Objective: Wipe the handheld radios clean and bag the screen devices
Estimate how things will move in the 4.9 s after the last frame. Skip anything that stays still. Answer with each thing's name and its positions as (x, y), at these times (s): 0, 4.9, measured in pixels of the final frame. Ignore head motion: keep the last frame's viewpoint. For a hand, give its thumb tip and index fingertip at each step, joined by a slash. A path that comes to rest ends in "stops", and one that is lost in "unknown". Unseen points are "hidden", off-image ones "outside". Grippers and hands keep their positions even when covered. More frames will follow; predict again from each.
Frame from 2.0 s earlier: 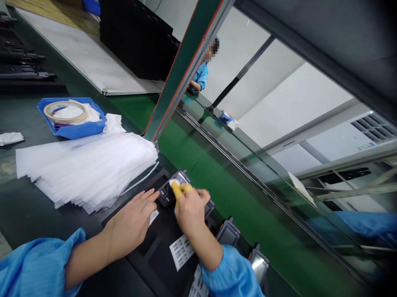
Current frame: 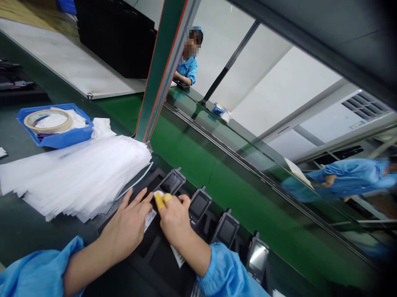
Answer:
small white wipe: (158, 195) outside
right hand: (165, 201)/(161, 203) outside

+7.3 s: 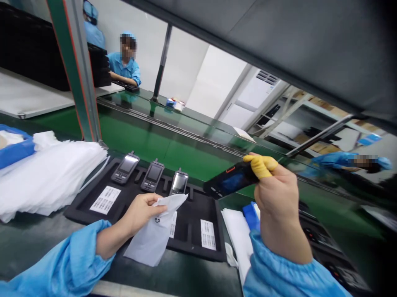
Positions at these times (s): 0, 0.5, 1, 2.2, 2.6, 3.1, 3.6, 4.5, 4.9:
black handheld radio with screen: (231, 180) (221, 180) (231, 195) (235, 168) (229, 171) (218, 172) (217, 180) (201, 188) hidden
translucent white bag: (155, 229) (147, 198) (126, 203) (171, 211) (189, 225) (185, 219) (212, 258) hidden (292, 232)
left hand: (168, 209)/(163, 207) (147, 183)/(149, 184) (142, 199)/(149, 197) (171, 185)/(167, 185) (189, 180)/(181, 182) (190, 188)/(182, 196) (199, 186)/(204, 179) (215, 161)/(216, 171) (226, 159)/(230, 170)
right hand: (250, 163)/(248, 160) (255, 162)/(249, 161) (268, 182)/(263, 178) (321, 150)/(290, 147) (286, 154)/(272, 150) (259, 152)/(248, 149) (246, 153)/(235, 149) (239, 168)/(232, 149) (242, 189)/(227, 195)

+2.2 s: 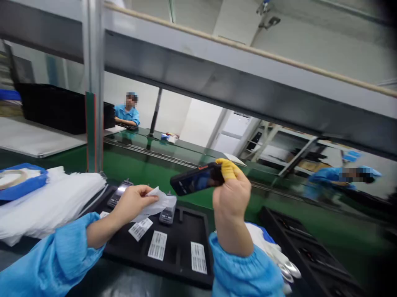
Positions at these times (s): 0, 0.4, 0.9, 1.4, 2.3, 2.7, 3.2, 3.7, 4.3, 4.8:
black handheld radio with screen: (197, 179) (201, 183) (194, 183) (189, 188) (181, 196) hidden hidden hidden hidden hidden
translucent white bag: (152, 206) (160, 212) (158, 210) (160, 208) (179, 198) (206, 208) (197, 222) (188, 235) stops
translucent white bag: hidden hidden hidden hidden hidden hidden hidden (241, 273) (160, 212) (130, 225)
left hand: (159, 197)/(156, 199) (171, 193)/(167, 196) (172, 199)/(168, 208) (174, 193)/(182, 191) (183, 175)/(188, 183) (199, 176)/(204, 184) unknown
right hand: (226, 161)/(221, 162) (222, 167)/(219, 166) (208, 167)/(205, 166) (199, 168)/(198, 167) (197, 178)/(198, 167) (212, 198)/(207, 208) (222, 217)/(220, 216) (255, 280)/(247, 282) (165, 205)/(164, 204) (170, 187)/(172, 187)

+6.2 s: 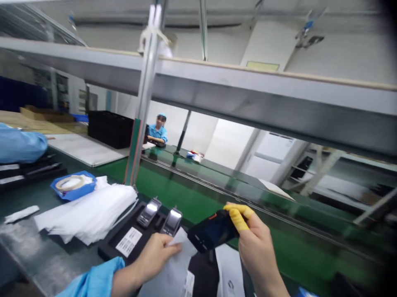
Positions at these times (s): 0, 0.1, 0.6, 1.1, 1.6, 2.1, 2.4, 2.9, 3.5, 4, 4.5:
black handheld radio with screen: (214, 230) (211, 228) (216, 227) (218, 232) (216, 232) (217, 226) (213, 226) (218, 213) (218, 220) (215, 227) (212, 230)
translucent white bag: (171, 268) (172, 257) (175, 270) (174, 268) (173, 265) (169, 257) (164, 266) (174, 256) (177, 260) (174, 265) (181, 272)
left hand: (181, 247)/(172, 260) (180, 249)/(172, 262) (185, 247)/(180, 248) (184, 243)/(178, 248) (183, 243)/(178, 247) (180, 235)/(178, 238) (177, 237)/(174, 246) (186, 240)/(182, 245) (187, 245)/(183, 248) (185, 243)/(181, 249) (194, 251)/(188, 256)
right hand: (230, 209)/(226, 207) (230, 209)/(224, 206) (245, 211)/(239, 209) (241, 214)/(237, 213) (236, 212)/(234, 213) (227, 203)/(226, 203) (221, 201)/(219, 201) (244, 202)/(240, 202) (244, 206)/(239, 206) (236, 210)/(234, 210) (225, 208)/(224, 210)

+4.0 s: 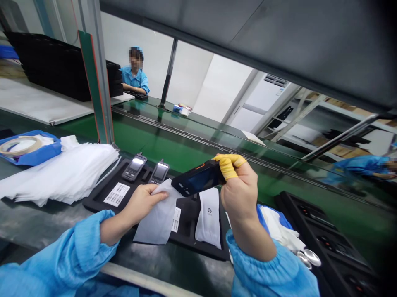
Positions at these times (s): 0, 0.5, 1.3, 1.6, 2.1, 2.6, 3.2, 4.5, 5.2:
black handheld radio with screen: (198, 178) (195, 181) (195, 178) (198, 174) (204, 175) (198, 180) (193, 179) (175, 182) hidden
translucent white bag: (158, 213) (165, 218) (164, 223) (166, 215) (168, 211) (173, 216) (180, 195) (174, 185) (191, 186)
left hand: (168, 195)/(165, 199) (177, 200)/(172, 204) (176, 190)/(179, 183) (178, 189)/(176, 193) (179, 187)/(181, 182) (182, 188)/(188, 180) (184, 179)/(187, 171) (170, 166)/(179, 165) (195, 189)/(193, 188)
right hand: (223, 159)/(219, 159) (211, 158)/(209, 161) (206, 153)/(203, 157) (215, 152)/(210, 154) (218, 153)/(216, 155) (202, 156)/(201, 162) (198, 156)/(196, 161) (191, 173)/(189, 169) (229, 162)/(230, 159)

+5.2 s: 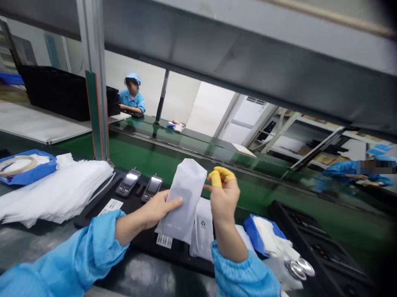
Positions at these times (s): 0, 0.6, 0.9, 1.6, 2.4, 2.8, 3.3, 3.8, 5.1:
black handheld radio with screen: (152, 189) (152, 189) (152, 189) (152, 189) (155, 194) (152, 165) (150, 176) (147, 176) (149, 184)
translucent white bag: (182, 200) (179, 218) (177, 214) (172, 224) stops
translucent white bag: hidden (261, 277) (253, 270) (164, 219) (116, 218) (117, 222) (116, 224) (118, 224) (123, 220)
left hand: (185, 203)/(185, 202) (186, 220)/(177, 220) (181, 219)/(168, 219) (171, 209)/(177, 206) (124, 192)/(124, 200) (127, 195)/(124, 204) (128, 195)/(127, 204) (129, 196)/(124, 206) (131, 191)/(143, 189)
right hand: (213, 175)/(215, 173) (283, 240)/(282, 234) (255, 268)/(254, 267) (174, 221)/(171, 221) (154, 171)/(157, 173) (161, 148)/(165, 150) (154, 157)/(156, 159) (152, 156)/(155, 158) (145, 167)/(149, 170)

